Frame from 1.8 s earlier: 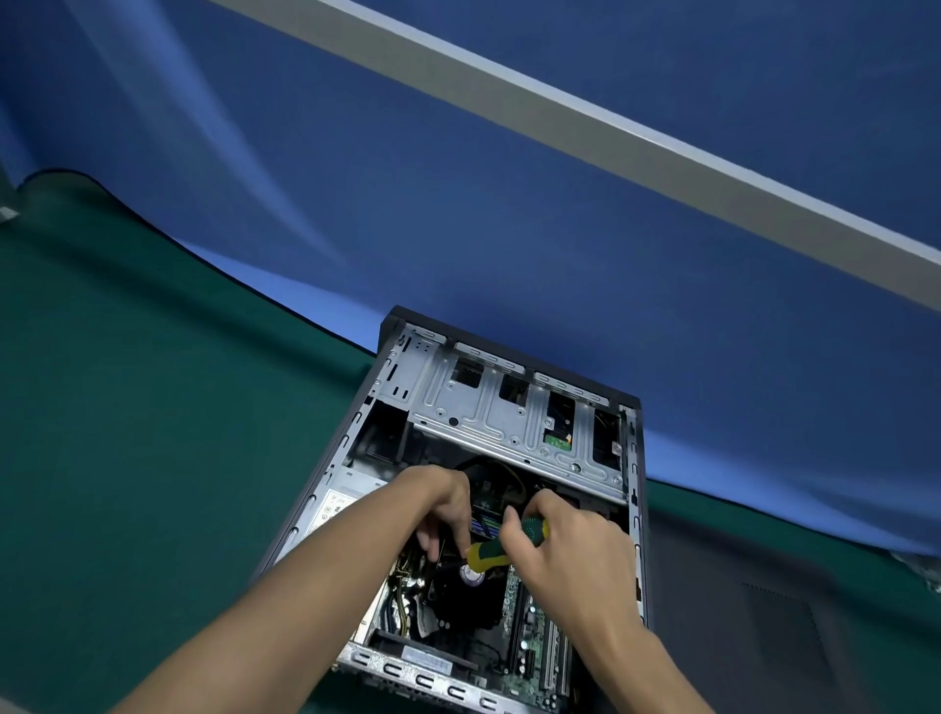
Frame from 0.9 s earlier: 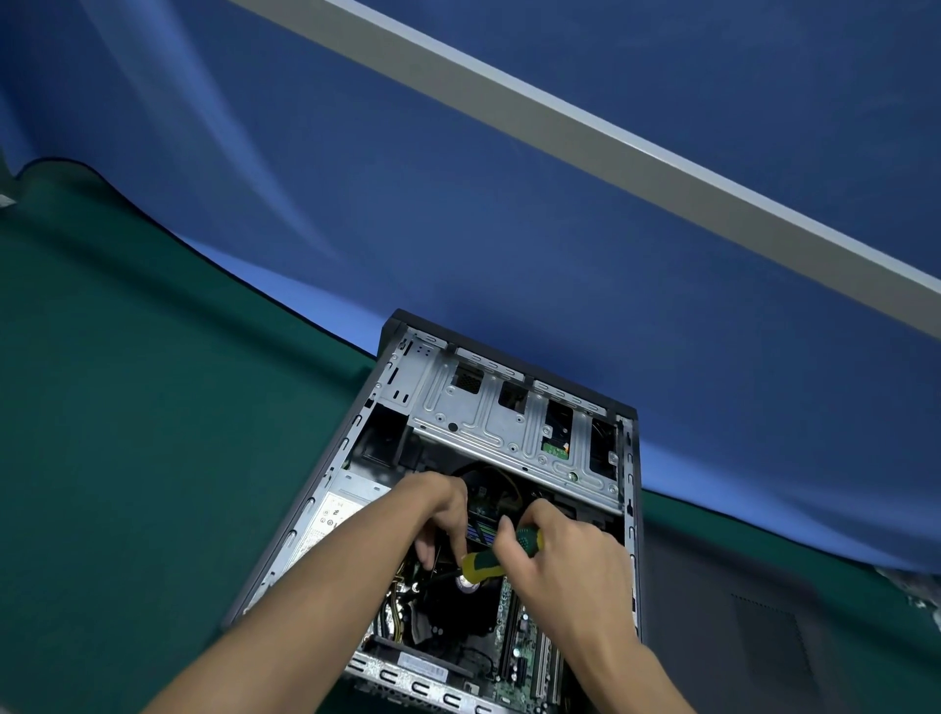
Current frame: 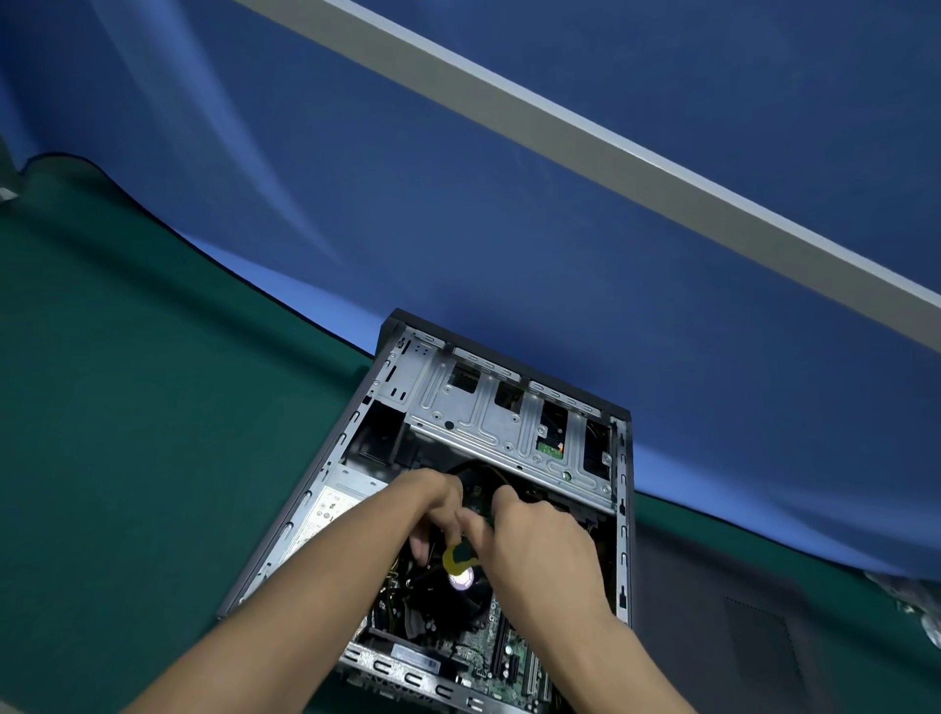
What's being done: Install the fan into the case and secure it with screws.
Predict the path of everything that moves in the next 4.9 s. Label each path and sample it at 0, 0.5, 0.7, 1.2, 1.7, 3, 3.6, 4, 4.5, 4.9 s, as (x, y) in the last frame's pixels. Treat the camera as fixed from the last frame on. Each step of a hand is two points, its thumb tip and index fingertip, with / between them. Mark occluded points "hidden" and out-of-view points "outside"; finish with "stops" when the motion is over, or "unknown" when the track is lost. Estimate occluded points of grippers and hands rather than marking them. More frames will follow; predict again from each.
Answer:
right hand: (458, 506)/(490, 503) (450, 519)/(469, 495) (467, 525)/(492, 504) (460, 517)/(489, 499) (463, 527)/(492, 511) (468, 524)/(492, 517) (468, 509)/(489, 500) (468, 531)/(490, 504) (474, 520)/(499, 507) (468, 555)/(489, 514)

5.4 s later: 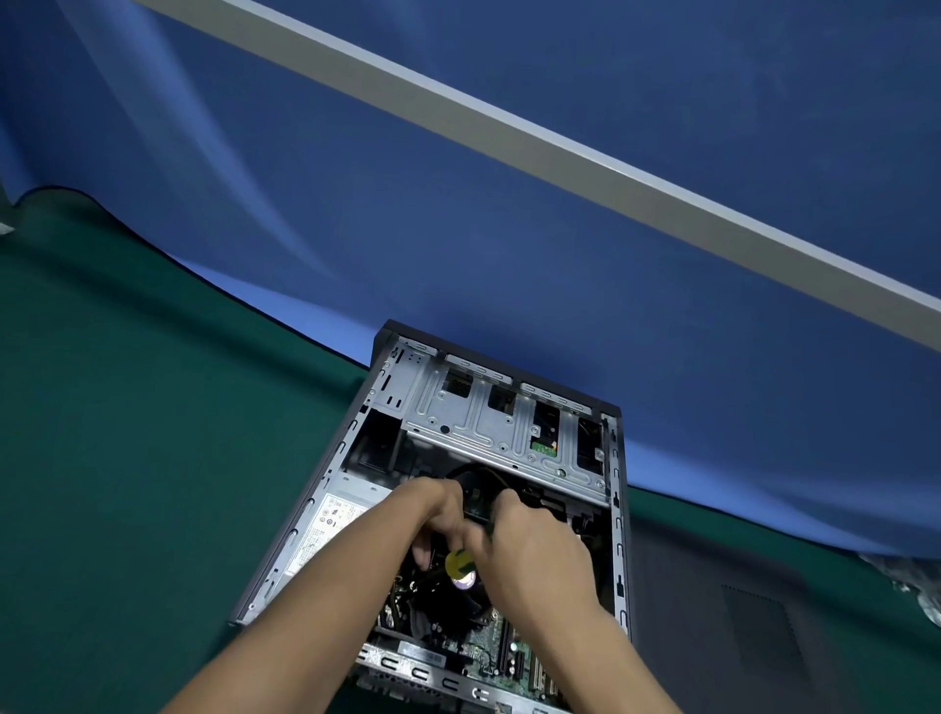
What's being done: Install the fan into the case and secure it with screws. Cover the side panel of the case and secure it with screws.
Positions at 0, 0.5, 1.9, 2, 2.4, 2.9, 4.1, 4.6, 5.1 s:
green and yellow screwdriver: (460, 562) (464, 560) (655, 654) (639, 658) (629, 668) (629, 668) hidden hidden hidden
dark gray vented side panel: (734, 624) (734, 624) (734, 624) (734, 624) (734, 624) outside outside (544, 581) (490, 519)
left hand: (444, 554)/(438, 548) (445, 550)/(439, 549) (637, 629)/(624, 623) (629, 629)/(620, 617) (611, 630)/(614, 615) (655, 634)/(628, 630) (674, 415)/(667, 452) (391, 400)/(347, 437) (367, 412)/(341, 444)
right hand: (465, 513)/(490, 502) (475, 518)/(490, 511) (641, 686)/(658, 699) (630, 688)/(639, 701) (635, 656)/(640, 656) (681, 706)/(679, 648) (761, 531)/(770, 558) (630, 510)/(643, 519) (603, 523)/(618, 538)

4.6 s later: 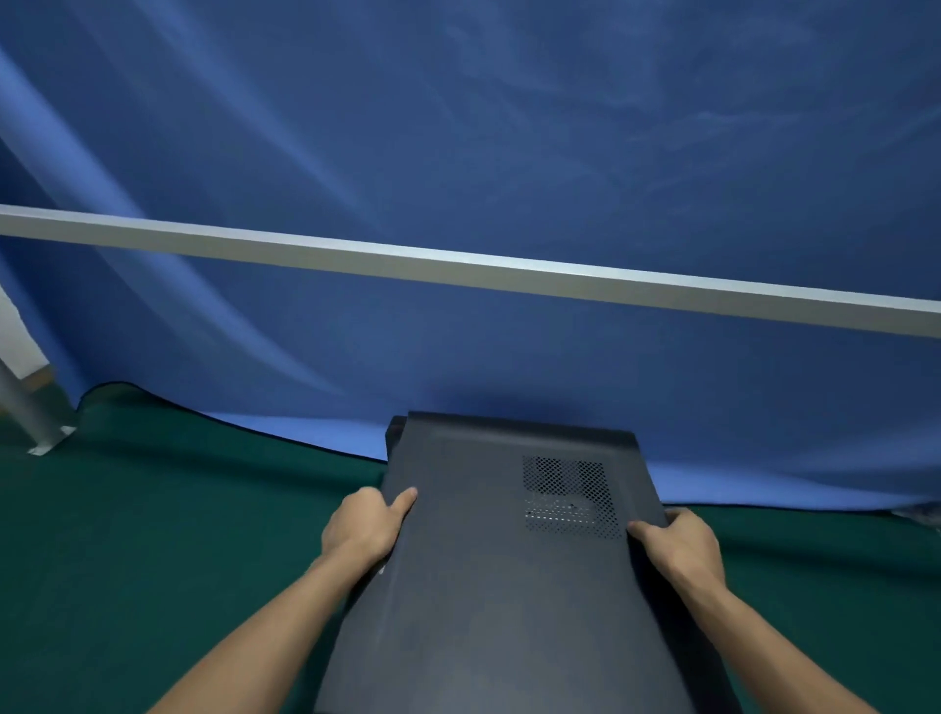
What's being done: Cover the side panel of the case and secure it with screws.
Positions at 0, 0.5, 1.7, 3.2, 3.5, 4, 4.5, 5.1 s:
dark gray vented side panel: (518, 574) (502, 571) (501, 561) (500, 553) (498, 560) (499, 556) (507, 577) (497, 567)
left hand: (406, 483)/(378, 523) (391, 500)/(376, 533) (420, 500)/(405, 466) (420, 493)/(404, 460) (424, 495)/(408, 461) (422, 488)/(408, 467) (427, 489)/(408, 464) (625, 581)/(623, 586)
right hand: (629, 522)/(645, 528) (613, 541)/(627, 550) (579, 510)/(611, 483) (572, 493)/(604, 469) (570, 488)/(601, 464) (565, 481)/(595, 462) (590, 545)/(608, 507) (686, 613)/(681, 600)

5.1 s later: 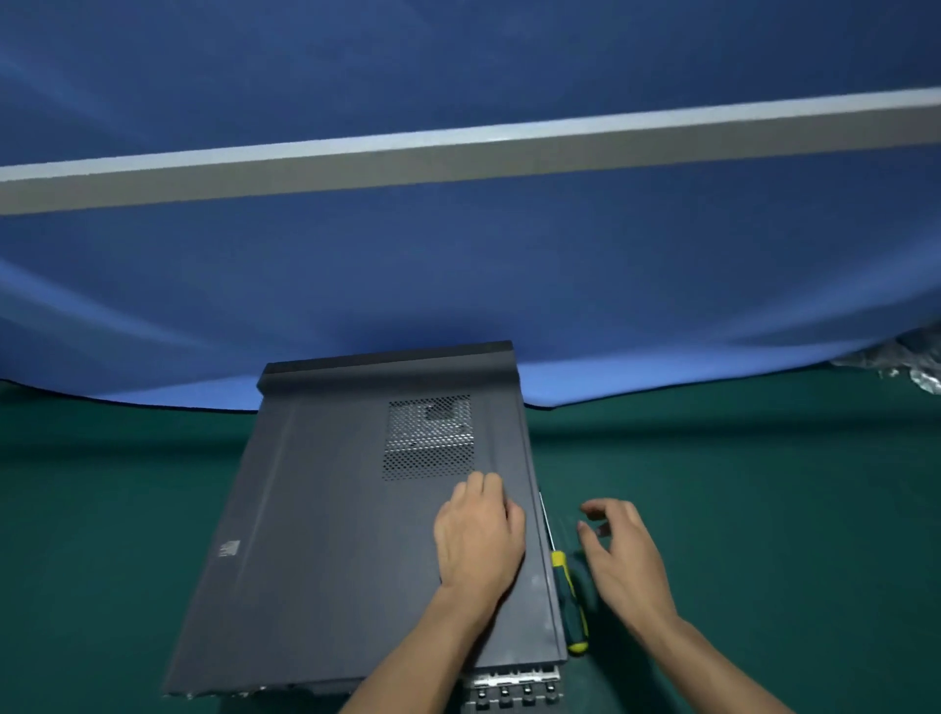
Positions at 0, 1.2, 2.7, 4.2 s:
green and yellow screwdriver: (563, 577) (557, 485) outside outside
small silver screw: hidden (532, 490) (386, 620) outside
left hand: (505, 506)/(500, 513) (502, 491)/(500, 511) (367, 595)/(387, 598) outside
right hand: (579, 522)/(576, 509) (538, 490)/(537, 495) (391, 656)/(370, 648) outside

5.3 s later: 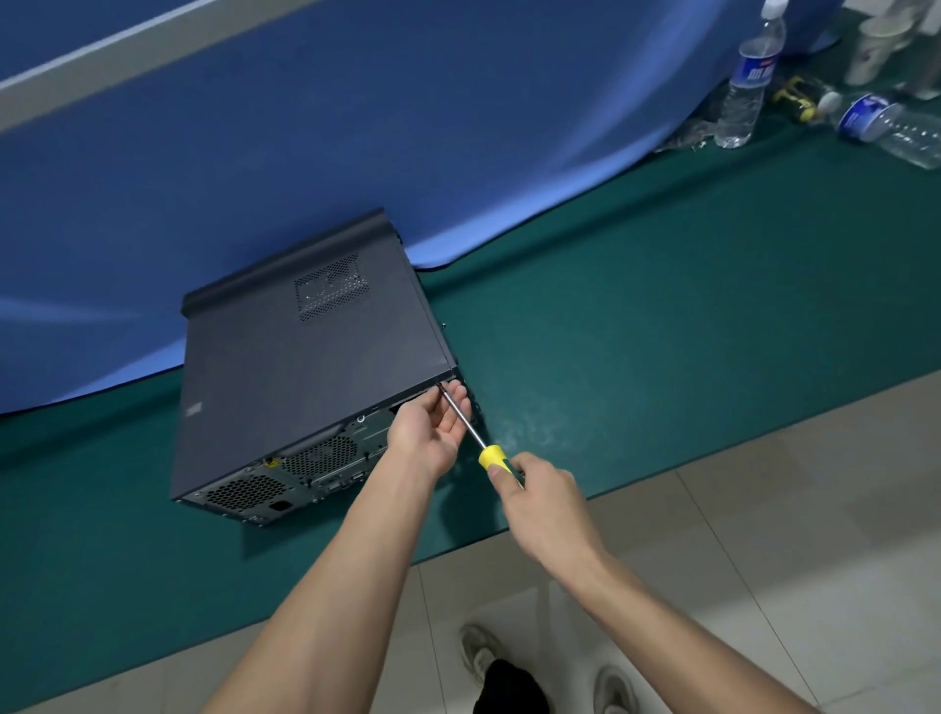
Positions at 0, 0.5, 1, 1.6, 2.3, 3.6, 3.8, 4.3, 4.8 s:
green and yellow screwdriver: (497, 464) (494, 458) (492, 456) (480, 462) (473, 468) (487, 466) (488, 465) (488, 468) (479, 473)
left hand: (444, 394)/(457, 389) (445, 393)/(457, 389) (446, 388)/(457, 384) (454, 397)/(477, 402) (466, 405)/(468, 412) (453, 403)/(453, 392) (453, 398)/(454, 390) stops
right hand: (494, 457)/(501, 477) (492, 453)/(495, 474) (489, 453)/(496, 487) (475, 436)/(442, 471) (447, 465)/(458, 486) (495, 463)/(490, 499) (499, 464)/(493, 499) (500, 466)/(485, 501) (488, 472)/(459, 505)

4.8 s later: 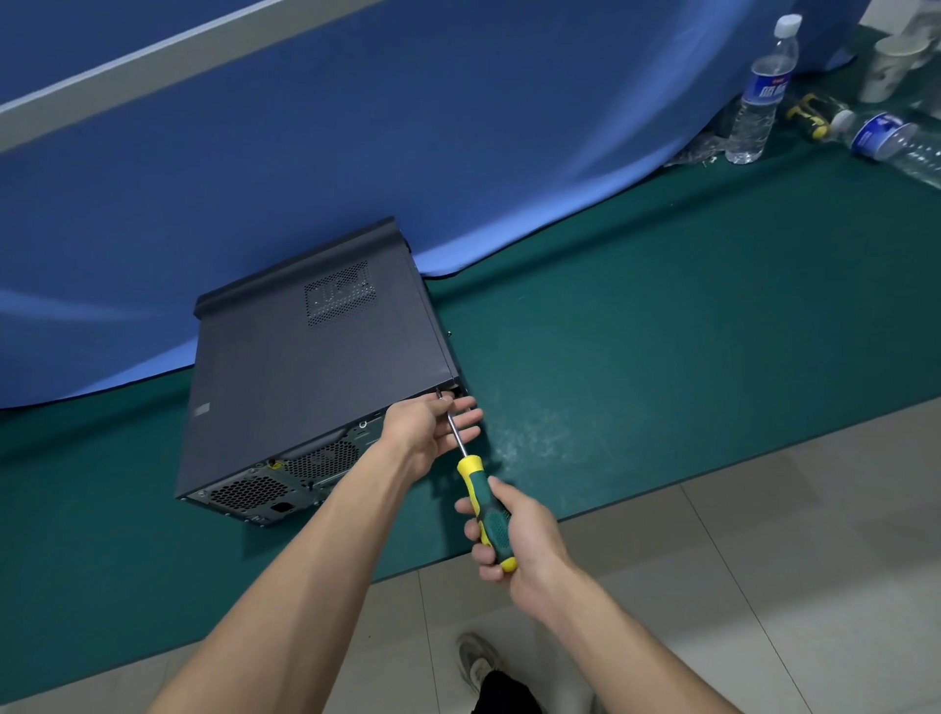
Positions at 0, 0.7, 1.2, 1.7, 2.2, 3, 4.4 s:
green and yellow screwdriver: (476, 483) (464, 483) (469, 484) (472, 479) (471, 473) (500, 458) (458, 315)
left hand: (451, 401)/(457, 398) (453, 405)/(464, 419) (462, 412)/(463, 425) (454, 408)/(470, 422) (457, 407)/(468, 417) (461, 395)/(475, 405) (405, 300)/(394, 313)
right hand: (485, 482)/(455, 514) (455, 451)/(424, 496) (452, 454)/(447, 487) (446, 459)/(450, 491) (458, 455)/(453, 488) (475, 452)/(480, 479) (448, 323)/(448, 326)

